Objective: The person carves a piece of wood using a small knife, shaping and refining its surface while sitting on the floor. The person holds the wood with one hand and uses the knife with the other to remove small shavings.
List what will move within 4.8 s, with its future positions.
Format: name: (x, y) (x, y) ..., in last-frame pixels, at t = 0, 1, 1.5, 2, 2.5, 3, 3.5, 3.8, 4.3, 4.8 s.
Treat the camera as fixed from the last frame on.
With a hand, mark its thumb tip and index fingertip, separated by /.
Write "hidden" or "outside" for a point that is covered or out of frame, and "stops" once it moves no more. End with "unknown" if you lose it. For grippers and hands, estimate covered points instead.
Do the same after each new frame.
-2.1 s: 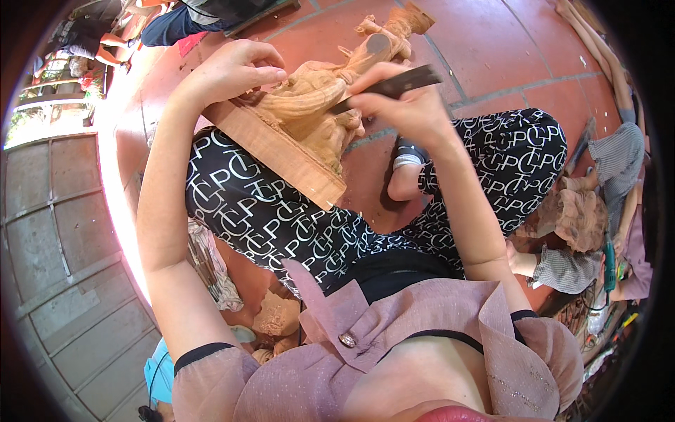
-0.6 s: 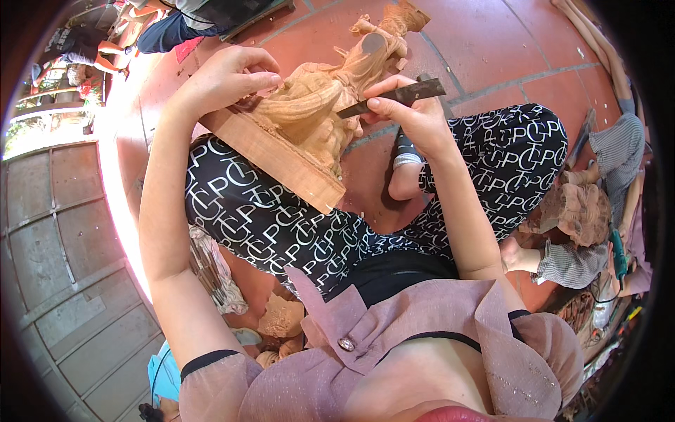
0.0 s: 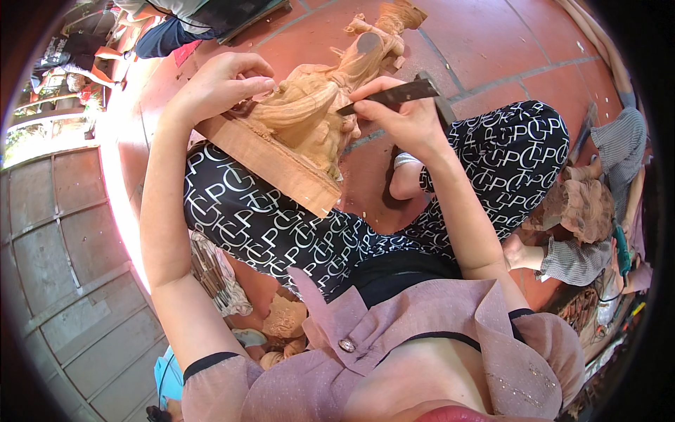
flat dark metal carving knife: (390, 97) (387, 82) (396, 76) (394, 61) (381, 73) (374, 109) (362, 106) (359, 108) (344, 130) (376, 119)
right hand: (352, 106)/(348, 98) (355, 90)/(355, 84) (364, 84)/(363, 79) (367, 72)/(364, 70) (363, 78)/(361, 74) (347, 122)/(335, 112) (334, 119)/(325, 113) (329, 130)/(319, 124) (319, 137)/(308, 132) (338, 126)/(332, 120)

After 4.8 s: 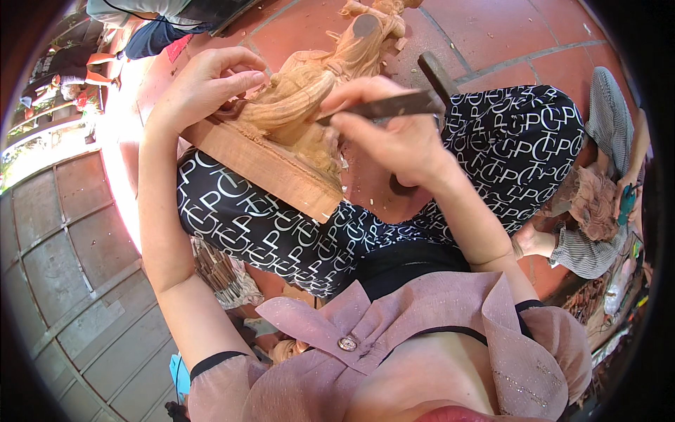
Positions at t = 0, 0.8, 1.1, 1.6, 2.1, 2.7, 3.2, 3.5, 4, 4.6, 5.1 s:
carved wooden statue: (310, 93) (323, 93) (319, 87) (324, 104) (312, 91) (335, 84) (339, 97) (329, 95) (326, 95) (329, 103) (305, 111)
flat dark metal carving knife: (380, 109) (545, 92) (568, 130) (388, 63) outside (437, 24) (416, 24) (401, 19) (403, 23) (383, 27) (393, 48)
left hand: (264, 75)/(263, 73) (248, 57)/(250, 49) (214, 77)/(205, 63) (245, 114)/(220, 84) (220, 97)/(216, 88) (220, 105)/(235, 95) (260, 154)/(260, 129) (290, 166)/(274, 145) (304, 160)/(280, 138) (251, 169)/(253, 143) (176, 185)/(205, 159)
right hand: (338, 118)/(330, 112) (502, 64)/(494, 45) (545, 90)/(513, 59) (341, 41)/(312, 46) outside (428, 11)/(422, 8) (407, 13)/(400, 12) (389, 9)/(381, 11) (391, 11)/(383, 12) (375, 14)/(368, 13) (389, 36)/(381, 37)

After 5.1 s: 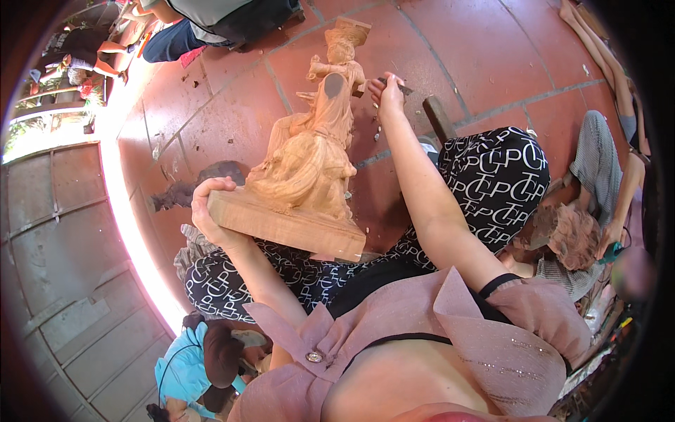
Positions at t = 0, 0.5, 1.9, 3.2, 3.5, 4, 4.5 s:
carved wooden statue: (316, 148) (316, 150) (343, 108) (323, 120) (337, 122) (332, 107) (342, 99)
flat dark metal carving knife: (394, 85) (384, 75) (486, 56) (460, 3) (514, 62) outside outside
left hand: (193, 203)/(220, 181) (194, 214)/(219, 191) (206, 122)/(226, 113) (222, 160)/(225, 166) (222, 136)/(223, 142) (242, 102)/(239, 109) (262, 81)/(258, 86)
right hand: (393, 74)/(385, 73) (369, 69)/(361, 72) (469, 37)/(466, 38) outside (505, 8)/outside outside outside

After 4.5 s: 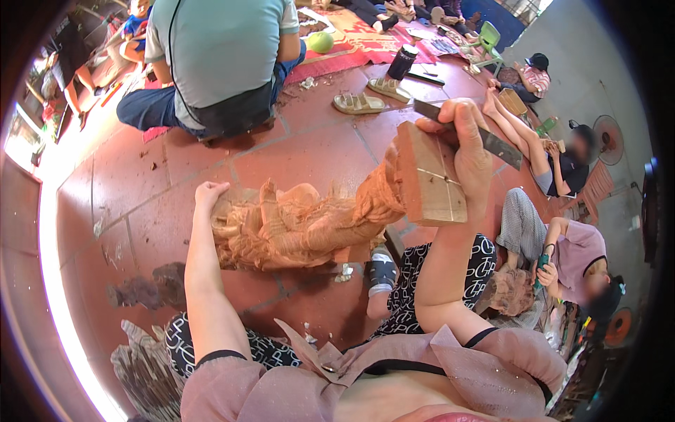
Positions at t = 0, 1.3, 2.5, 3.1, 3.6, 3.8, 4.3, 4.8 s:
carved wooden statue: (322, 222) (283, 220) (303, 227) (313, 214) stops
flat dark metal carving knife: (468, 133) hidden (375, 197) (279, 267) (265, 232) (265, 220) (266, 217) (286, 205)
left hand: (227, 185)/(220, 189) (187, 155)/(207, 159) (270, 250)/(280, 204) (305, 269)/(286, 233) (283, 216)/(282, 208) (282, 206)/(283, 203) (284, 207)/(281, 206) (306, 198)/(300, 196)
right hand: (463, 106)/(444, 117) (307, 60)/(293, 73) (357, 195)/(351, 191) (287, 252)/(297, 243) (283, 263)/(298, 222) (279, 264)/(295, 215) (276, 279)/(297, 215) (276, 278)/(293, 207)

